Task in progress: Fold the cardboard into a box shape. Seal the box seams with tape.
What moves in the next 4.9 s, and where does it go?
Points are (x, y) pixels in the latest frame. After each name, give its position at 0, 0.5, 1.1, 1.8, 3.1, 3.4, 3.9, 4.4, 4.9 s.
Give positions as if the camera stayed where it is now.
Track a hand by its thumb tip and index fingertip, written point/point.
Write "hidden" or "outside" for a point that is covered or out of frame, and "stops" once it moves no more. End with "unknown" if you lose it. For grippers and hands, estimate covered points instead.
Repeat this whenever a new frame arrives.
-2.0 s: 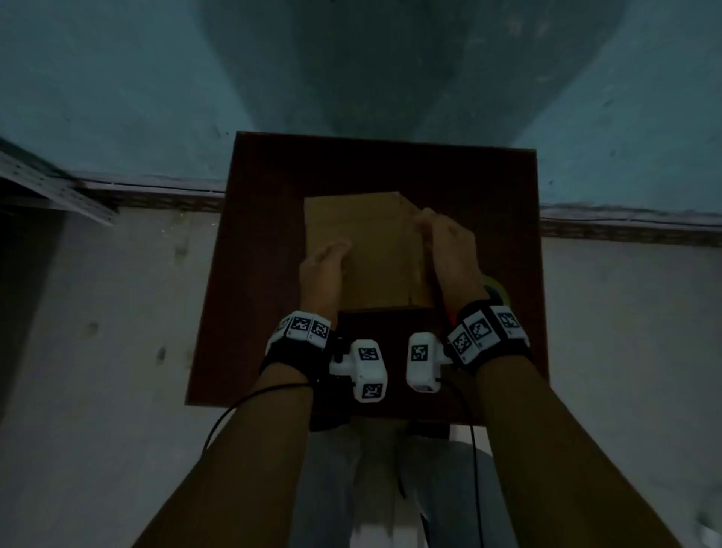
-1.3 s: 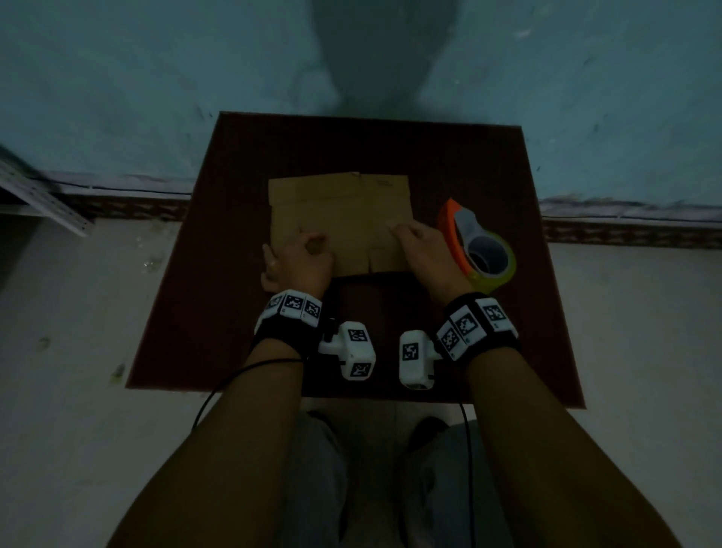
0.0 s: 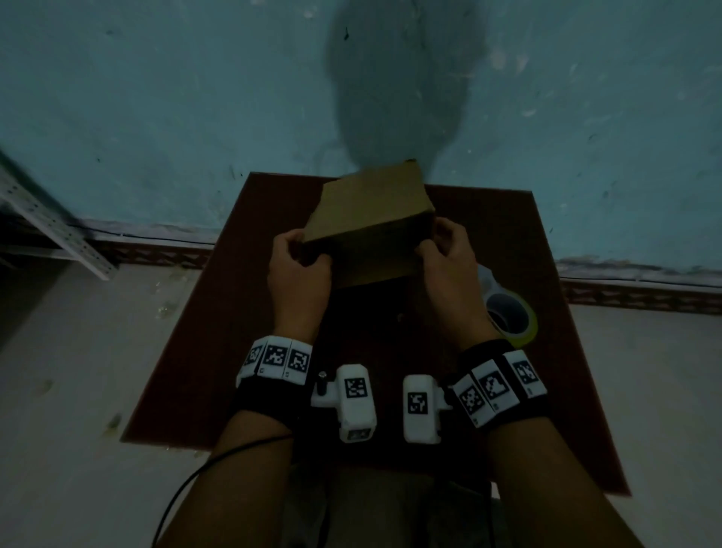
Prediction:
brown cardboard box: (369, 224) (377, 233) (368, 241) (367, 271) (377, 282) (377, 284) (373, 291) (359, 294) (353, 298)
orange tape dispenser with tape roll: (504, 308) (504, 308) (504, 308) (504, 308) (473, 292) (474, 241) (393, 230) (367, 242) (364, 243)
left hand: (324, 251)/(309, 228) (306, 213)/(308, 205) (317, 244)/(322, 193) (331, 234)/(329, 230) (332, 246)/(327, 233) (333, 246)/(331, 232) (339, 248)/(337, 235) (277, 217)/(319, 239) (288, 229)/(306, 247)
right hand: (422, 238)/(433, 213) (446, 212)/(431, 229) (426, 219)/(423, 207) (404, 234)/(405, 255) (462, 303)/(499, 301) (484, 245)/(486, 255) (406, 199)/(415, 228) (347, 211)/(375, 231) (336, 214)/(376, 234)

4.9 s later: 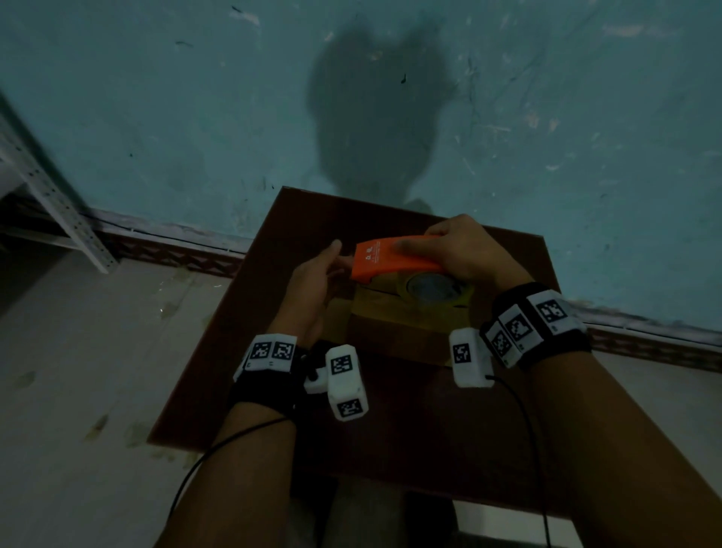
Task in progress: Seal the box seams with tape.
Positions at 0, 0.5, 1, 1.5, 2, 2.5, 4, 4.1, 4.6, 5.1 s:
brown cardboard box: (397, 320) (397, 321) (399, 321) (398, 322) (397, 323) (396, 323) (407, 328) (409, 328) (409, 317) (412, 314)
orange tape dispenser with tape roll: (411, 269) (408, 270) (400, 273) (398, 277) (398, 279) (398, 280) (409, 283) (413, 284) (488, 290) (552, 305)
left hand: (342, 248)/(357, 266) (356, 278)/(363, 280) (345, 287)/(352, 284) (353, 298)/(361, 301) (351, 289)/(354, 285) (348, 293)/(355, 285) (388, 307)/(377, 295) (388, 307)/(374, 291) (392, 309)/(365, 257) (395, 309)/(368, 259)
right hand: (395, 240)/(424, 262) (396, 243)/(425, 262) (380, 244)/(416, 263) (370, 247)/(406, 258) (371, 246)/(408, 260) (371, 245)/(413, 260) (374, 250)/(416, 261) (378, 250)/(419, 261) (452, 256)/(485, 276) (527, 278)/(548, 294)

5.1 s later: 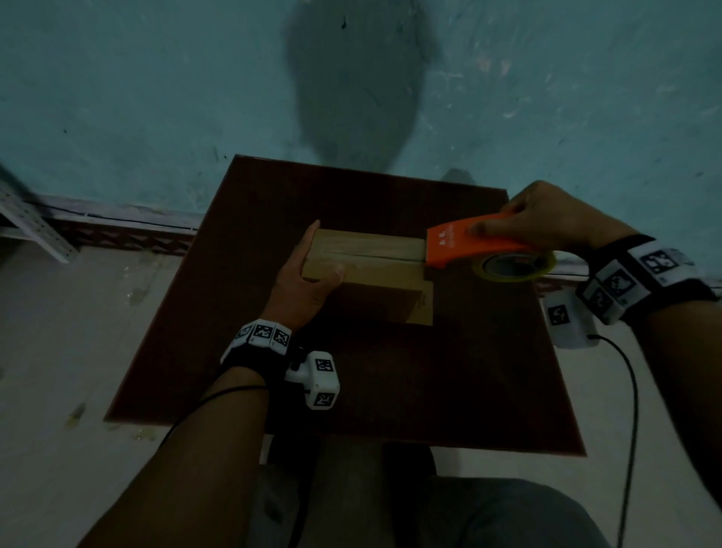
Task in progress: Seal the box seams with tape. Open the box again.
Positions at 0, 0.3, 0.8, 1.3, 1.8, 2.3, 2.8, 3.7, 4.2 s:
brown cardboard box: (365, 273) (367, 273) (364, 270) (321, 243) (300, 228) (298, 229) (296, 225) (301, 226) (303, 226)
orange tape dispenser with tape roll: (487, 247) (502, 257) (474, 261) (415, 260) (382, 271) (378, 270) (378, 255) (433, 242) (460, 257)
left hand: (346, 269)/(318, 221) (343, 268)/(319, 223) (339, 262)/(316, 219) (285, 224)/(258, 212) (350, 237)/(295, 206) (341, 237)/(305, 208) (343, 257)/(306, 207) (349, 232)/(312, 210) (349, 258)/(314, 211)
right hand: (472, 226)/(495, 241) (487, 236)/(511, 252) (456, 244)/(484, 257) (407, 239)/(428, 258) (375, 251)/(392, 274) (359, 248)/(388, 263) (375, 247)/(402, 254) (419, 256)/(465, 235) (362, 248)/(358, 249)

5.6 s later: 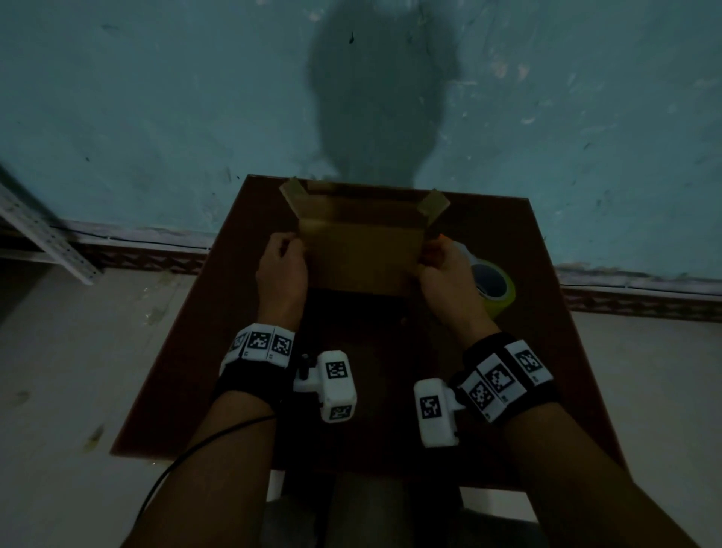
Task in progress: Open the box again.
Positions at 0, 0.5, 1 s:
brown cardboard box: (361, 243) (369, 256) (370, 256)
left hand: (297, 235)/(309, 242) (314, 234)/(312, 243) (321, 241)/(314, 251)
right hand: (411, 260)/(413, 246) (430, 229)/(420, 237) (420, 254)/(423, 252)

